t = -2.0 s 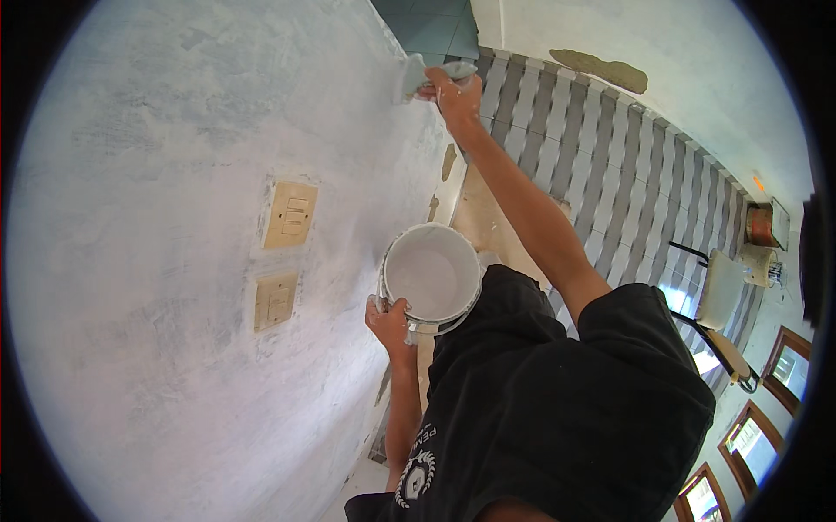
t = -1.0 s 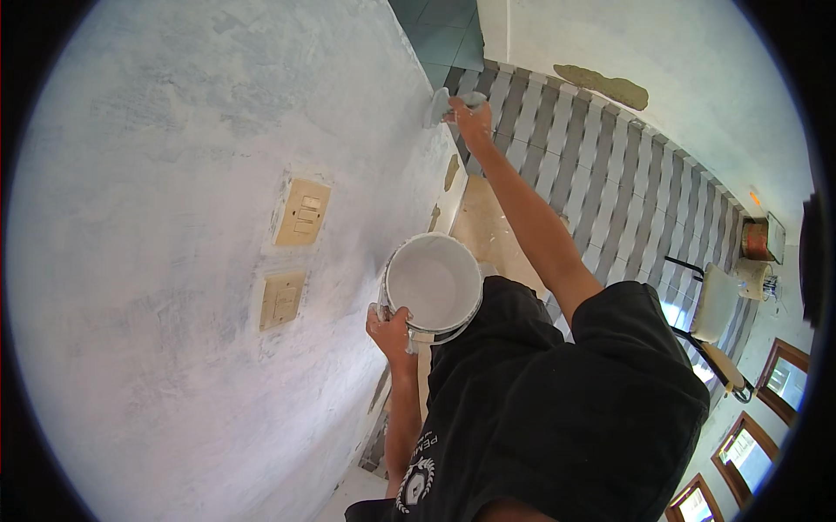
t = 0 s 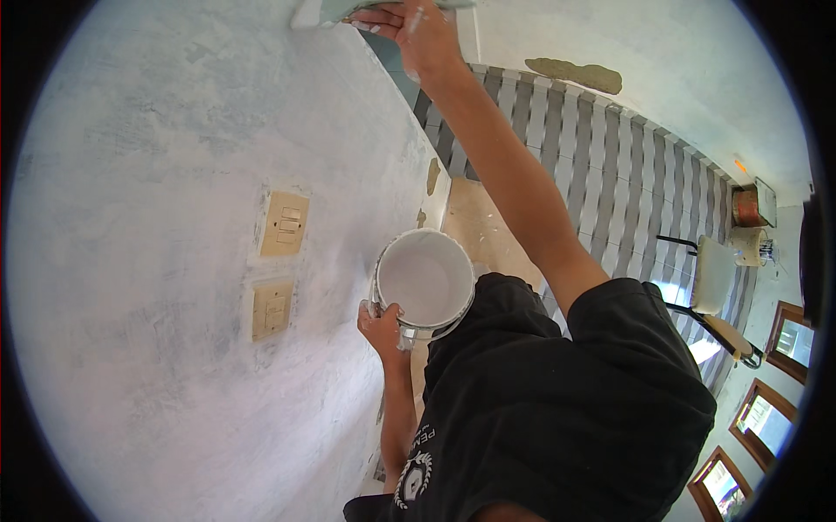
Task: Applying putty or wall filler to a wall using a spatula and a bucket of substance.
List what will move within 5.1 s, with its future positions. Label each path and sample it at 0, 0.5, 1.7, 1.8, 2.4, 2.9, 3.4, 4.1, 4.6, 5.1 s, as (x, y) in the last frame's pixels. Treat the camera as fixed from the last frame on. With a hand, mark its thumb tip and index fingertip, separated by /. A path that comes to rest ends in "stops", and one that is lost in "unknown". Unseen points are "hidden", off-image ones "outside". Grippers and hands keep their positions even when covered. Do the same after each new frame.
small paint bucket: (423, 282) (422, 285) (410, 298) (412, 298) (412, 302) (412, 318) (411, 318) (404, 320) (403, 326) (402, 330)
wide gray-green paintbrush: (355, 8) (420, 124) (393, 68) (415, 97) (446, 145) (427, 127) (408, 83) (435, 148) (400, 147) (379, 117)
left hand: (395, 308)/(382, 309) (393, 311)/(383, 317) (376, 327)/(366, 321) (381, 328)/(365, 326) (379, 336)/(368, 326) (382, 351)/(365, 352) (377, 351)/(365, 351) (372, 355)/(358, 355) (375, 362)/(358, 366) (373, 364)/(357, 368)
right hand: outside (435, 122)/(430, 122) (417, 61)/(396, 58) (436, 96)/(418, 94) (446, 143)/(445, 147) (431, 124)/(430, 128) (417, 76)/(411, 79) (445, 143)/(436, 141) (394, 143)/(406, 140) (376, 111)/(383, 116)

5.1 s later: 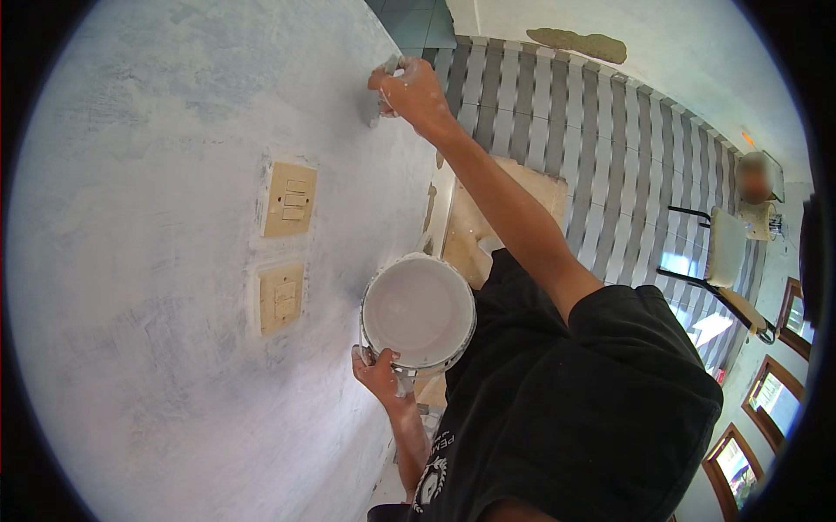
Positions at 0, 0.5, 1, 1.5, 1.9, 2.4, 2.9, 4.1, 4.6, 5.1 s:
small paint bucket: (418, 313) (419, 310) (418, 306) (418, 304) (424, 304) (434, 306) (431, 309) (460, 311) (466, 315) (469, 293)
wide gray-green paintbrush: (380, 86) (402, 104) (403, 126) (371, 79) (422, 149) (355, 99) (279, 17) (482, 269) (472, 276) (488, 251)
left hand: (389, 352)/(373, 358) (388, 350)/(373, 352) (388, 345)/(376, 349) (387, 343)/(375, 349) (398, 343)/(381, 348) (409, 345)/(394, 354) (406, 348)/(392, 355) (436, 328)/(426, 326) (447, 333)/(443, 330) (451, 315)/(449, 319)
right hand: (376, 80)/(384, 85) (423, 104)/(429, 104) (404, 126)/(399, 123) (404, 82)/(391, 77) (425, 146)/(421, 145) (362, 93)/(357, 91) (319, 11)/(313, 7) (494, 269)/(484, 270) (487, 271)/(479, 272) (508, 248)/(500, 249)

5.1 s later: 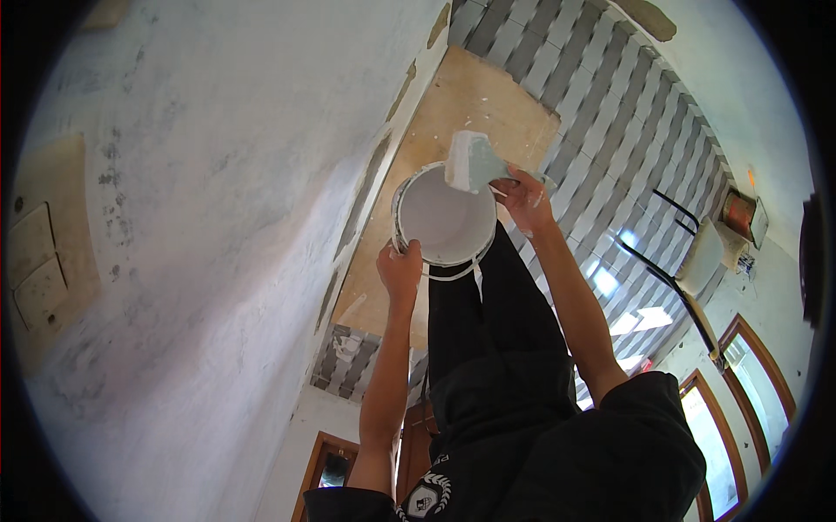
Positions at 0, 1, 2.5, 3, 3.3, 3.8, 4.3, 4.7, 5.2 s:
small paint bucket: (443, 217) (441, 191) (460, 165) (459, 162) (458, 156) (463, 160) (453, 158) (441, 159) (438, 161)
wide gray-green paintbrush: (485, 166) (447, 182) (496, 166) (504, 155) (510, 151) (506, 155) (497, 153) (476, 144) (483, 154)
left hand: (412, 243)/(407, 247) (430, 210)/(424, 210) (434, 185)/(430, 186) (433, 183)/(422, 189) (428, 178)/(421, 177) (434, 180)/(423, 187) (423, 182)/(415, 184) (416, 183)/(409, 185) (412, 186)/(406, 188)
right hand: (515, 170)/(501, 166) (443, 190)/(448, 188) (506, 179)/(500, 166) (515, 165)/(512, 155) (524, 160)/(522, 149) (520, 165)/(517, 157) (527, 149)/(518, 149) (514, 139)/(503, 138) (504, 149)/(500, 148)

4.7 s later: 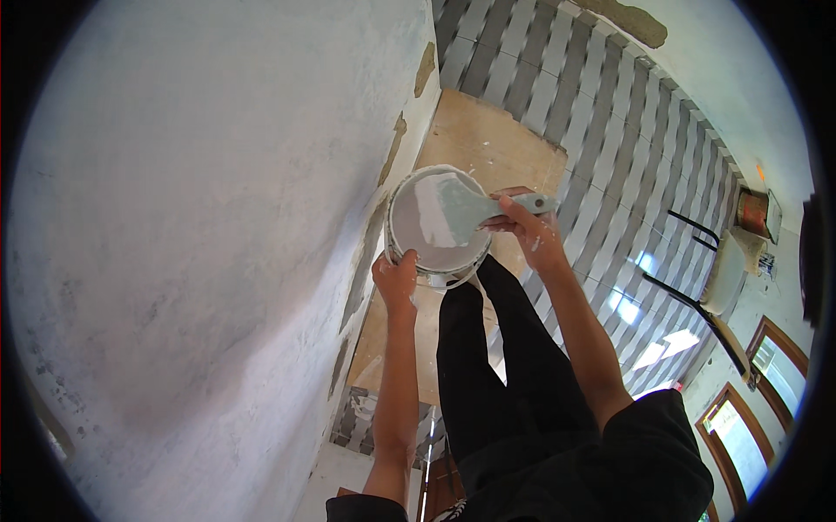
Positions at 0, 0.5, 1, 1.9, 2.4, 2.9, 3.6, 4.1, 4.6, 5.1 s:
small paint bucket: (438, 223) (435, 226) (435, 231) (426, 257) (432, 253) (431, 254) (438, 256) (432, 260) (438, 266) (441, 262)
wide gray-green paintbrush: (470, 209) (481, 217) (442, 161) (402, 119) (414, 128) (406, 107) (394, 148) (397, 165) (386, 171) (364, 208)
left hand: (412, 253)/(406, 254) (407, 256)/(403, 257) (404, 255)/(399, 260) (409, 278)/(402, 284) (410, 280)/(401, 286) (408, 285)/(400, 288) (410, 287)/(405, 293) (414, 287)/(409, 284) (414, 294)/(409, 293) (404, 291)/(404, 294)
right hand: (512, 199)/(501, 197) (504, 209)/(500, 207) (491, 160)/(476, 152) (411, 119)/(409, 115) (423, 124)/(421, 122) (446, 114)/(441, 107) (394, 153)/(396, 148) (425, 173)/(425, 171) (389, 179)/(389, 175) (392, 227)/(397, 223)

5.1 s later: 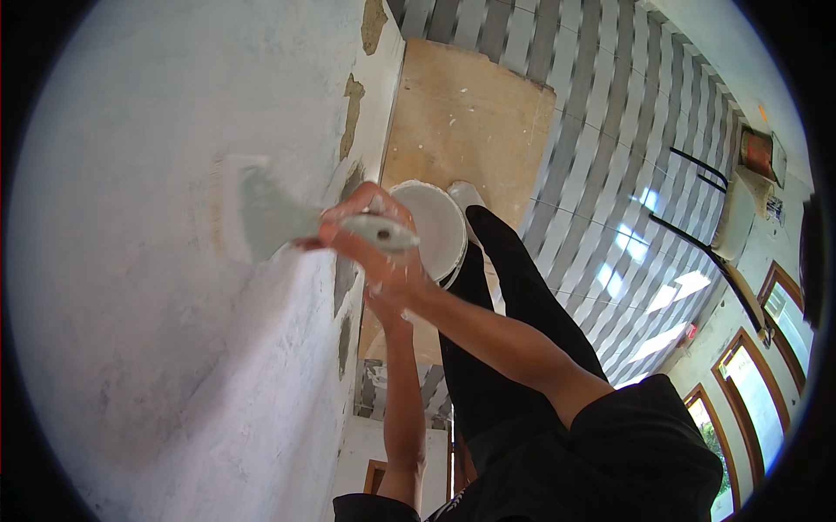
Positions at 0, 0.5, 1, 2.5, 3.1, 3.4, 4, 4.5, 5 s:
small paint bucket: (423, 232) (414, 242) (415, 248) (401, 263) (413, 263) (410, 271) (406, 269) (409, 265) (411, 253)
wide gray-green paintbrush: (294, 215) (369, 163) (287, 183) (319, 194) (377, 144) (356, 165) (372, 147) (349, 150) (440, 249)
left hand: (388, 270)/(389, 272) (398, 276)/(395, 271) (392, 294)/(376, 287) (390, 298)/(387, 297) (395, 295)/(390, 304) (394, 304)/(388, 305) (389, 305)/(383, 299) (392, 301)/(389, 299) (398, 287)/(395, 281)
right hand: (331, 230)/(338, 223) (375, 171)/(370, 157) (269, 220)/(270, 205) (357, 209)/(350, 200) (388, 148)/(383, 142) (382, 166)/(373, 160) (387, 149)/(380, 144) (375, 151)/(367, 147) (454, 255)/(451, 250)

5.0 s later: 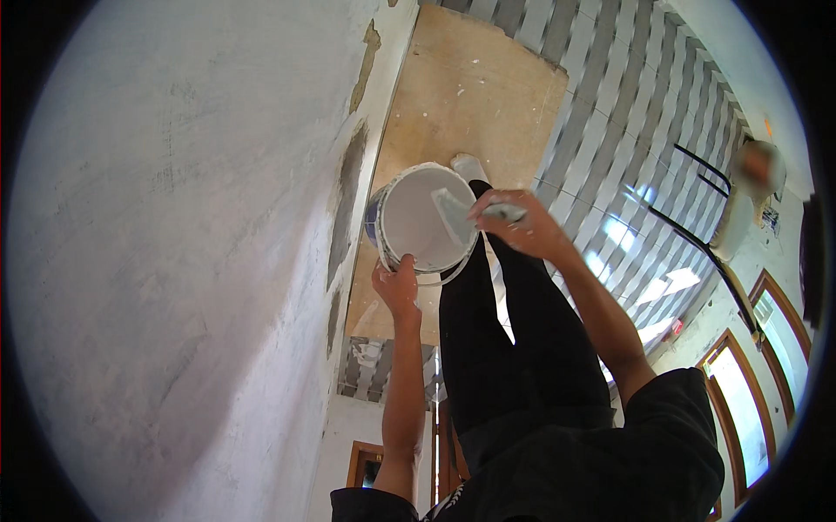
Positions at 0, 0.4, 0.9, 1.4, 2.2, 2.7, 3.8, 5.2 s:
small paint bucket: (422, 219) (434, 219) (441, 212) (441, 195) (442, 174) (447, 173) (446, 72) (440, 113)
wide gray-green paintbrush: (466, 214) (447, 204) (448, 200) (486, 188) (491, 170) (495, 164) (511, 46) outside
left hand: (406, 257)/(402, 251) (424, 252)/(418, 246) (432, 245)/(427, 241) (423, 235)/(419, 228) (415, 218)/(411, 214) (416, 215)/(411, 212) (416, 114)/(410, 114) (417, 143)/(413, 145)
right hand: (483, 221)/(478, 216) (451, 219)/(447, 212) (448, 212)/(444, 201) (499, 208)/(509, 195) (508, 187)/(504, 177) (515, 181)/(511, 171) (565, 47)/(555, 42) outside

